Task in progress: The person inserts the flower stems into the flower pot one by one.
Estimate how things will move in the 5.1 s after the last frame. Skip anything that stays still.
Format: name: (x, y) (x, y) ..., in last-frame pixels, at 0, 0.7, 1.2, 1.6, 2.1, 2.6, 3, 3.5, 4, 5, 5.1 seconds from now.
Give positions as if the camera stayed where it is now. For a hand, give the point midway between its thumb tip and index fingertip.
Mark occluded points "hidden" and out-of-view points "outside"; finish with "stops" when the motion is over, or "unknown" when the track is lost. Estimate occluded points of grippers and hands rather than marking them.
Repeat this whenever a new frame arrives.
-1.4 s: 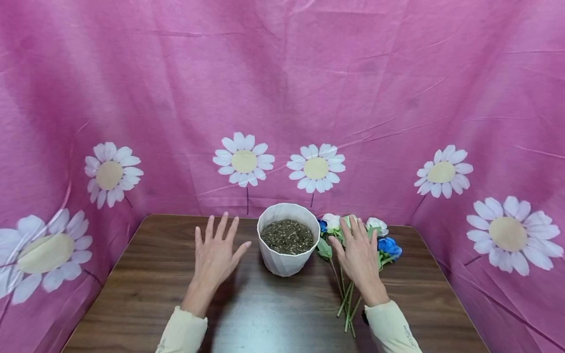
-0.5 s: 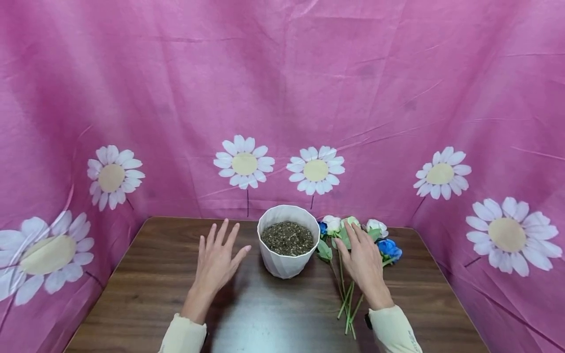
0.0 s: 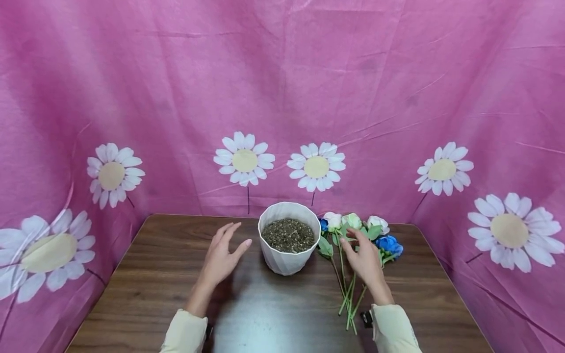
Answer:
dark blue rose: (330, 247) (330, 247) (330, 247) (330, 247) (329, 246) (329, 242) (335, 228) (347, 220) (352, 213) (356, 188) (355, 186)
left hand: (249, 233) (256, 236) (266, 231) stops
right hand: (351, 235) (344, 255) (340, 265) (340, 272) (344, 274) (342, 267) (344, 252) (348, 240) (350, 230) (348, 205) (347, 203)

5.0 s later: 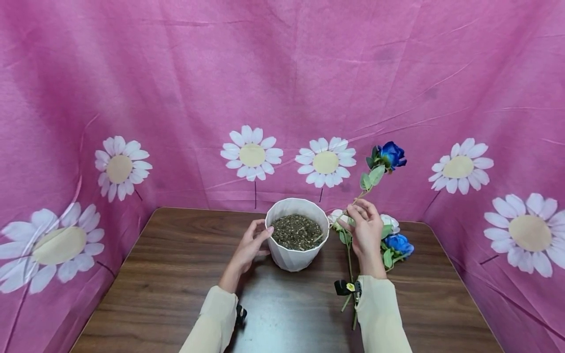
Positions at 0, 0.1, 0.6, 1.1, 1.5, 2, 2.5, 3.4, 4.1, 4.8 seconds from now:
dark blue rose: (367, 186) (367, 184) (359, 175) (340, 167) (325, 168) (307, 179) (300, 181) stops
right hand: (359, 203) (358, 201) (347, 193) (332, 190) (321, 191) (306, 195) (300, 201) (300, 205) (309, 205) (358, 208)

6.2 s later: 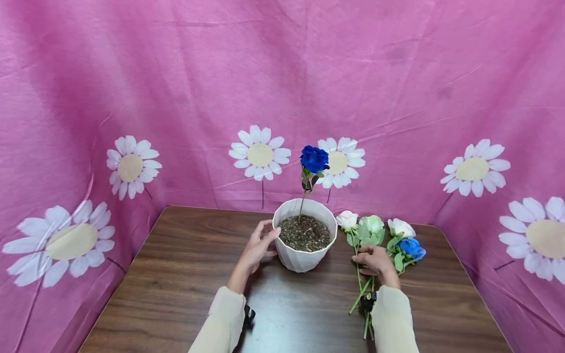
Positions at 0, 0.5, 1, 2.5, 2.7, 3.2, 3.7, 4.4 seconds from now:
pale pink rose: (356, 248) (356, 248) (362, 237) (393, 214) (394, 212) (406, 198) (409, 191) (378, 174)
right hand: (364, 257) (364, 263) (369, 249) (390, 218) (393, 215) (404, 202) (407, 193) (370, 182)

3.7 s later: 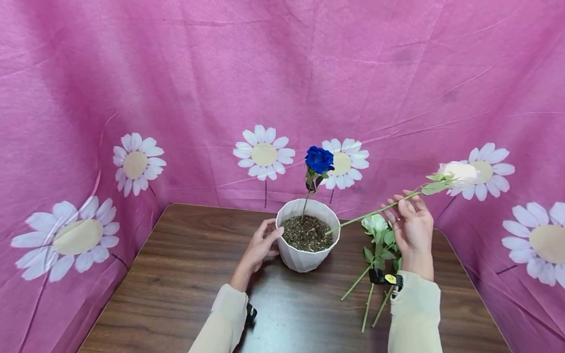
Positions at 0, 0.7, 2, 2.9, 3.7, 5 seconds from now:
pale pink rose: (415, 194) (385, 177) (343, 174) (342, 177) (329, 176) (327, 170)
right hand: (411, 195) (374, 183) (339, 186) (337, 190) (327, 191) (387, 226)

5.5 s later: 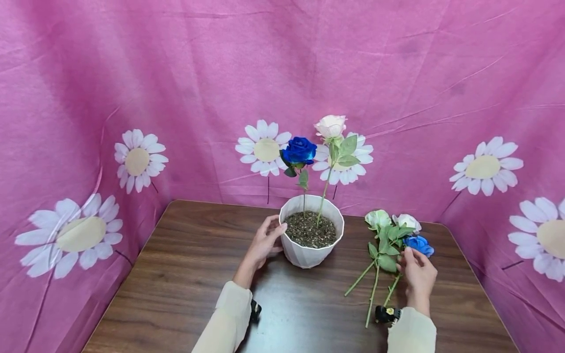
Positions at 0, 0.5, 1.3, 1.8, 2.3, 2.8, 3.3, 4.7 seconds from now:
light blue rose: (404, 269) (404, 269) (405, 270) (414, 265) (424, 255) (437, 243) (445, 234) (428, 196)
right hand: (416, 250) (415, 269) (407, 279) (417, 271) (427, 259) (425, 245) (427, 234) (415, 197)

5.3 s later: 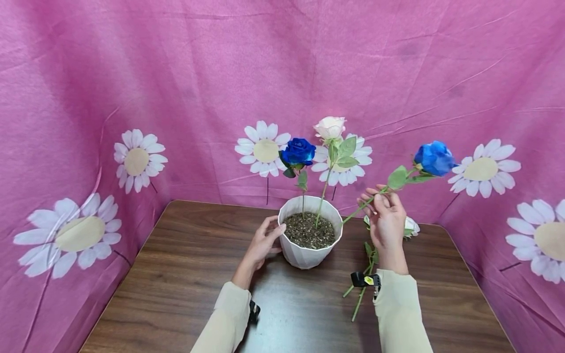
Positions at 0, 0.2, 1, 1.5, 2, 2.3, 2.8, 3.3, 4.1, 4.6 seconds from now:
light blue rose: (399, 182) (383, 181) (341, 190) (336, 192) (334, 193) (331, 195) (323, 198) (324, 196) (296, 193) (296, 193)
right hand: (385, 190) (369, 190) (338, 203) (335, 206) (332, 208) (331, 211) (327, 214) (327, 212) (383, 225) (403, 245)

